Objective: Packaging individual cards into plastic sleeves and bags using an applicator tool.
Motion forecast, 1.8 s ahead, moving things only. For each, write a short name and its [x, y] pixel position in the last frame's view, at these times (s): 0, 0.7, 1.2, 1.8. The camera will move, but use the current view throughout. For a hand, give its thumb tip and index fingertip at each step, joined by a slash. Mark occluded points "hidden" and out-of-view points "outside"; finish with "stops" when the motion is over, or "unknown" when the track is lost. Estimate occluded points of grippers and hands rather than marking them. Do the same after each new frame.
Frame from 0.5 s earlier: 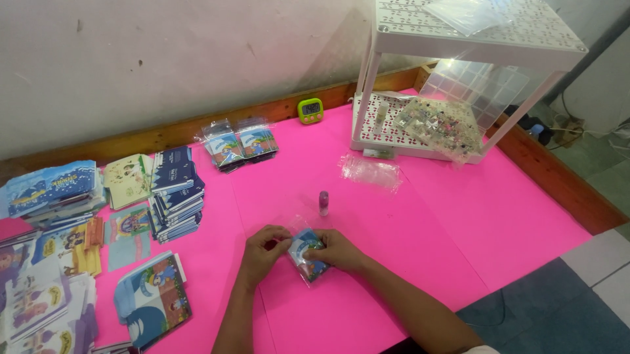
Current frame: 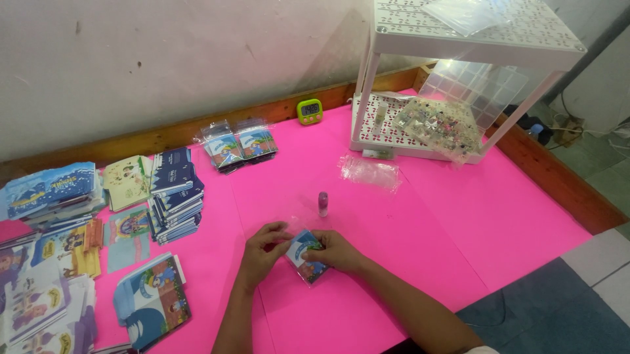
illustrated card in clear plastic sleeve: [306, 255] [300, 248] [286, 216] [227, 142]
left hand: [290, 243]/[293, 236] [285, 239]/[288, 230] [281, 232]/[263, 211] [251, 149]/[249, 140]
right hand: [301, 261]/[300, 250] [300, 256]/[297, 243] [302, 246]/[304, 227] [300, 257]/[295, 248]

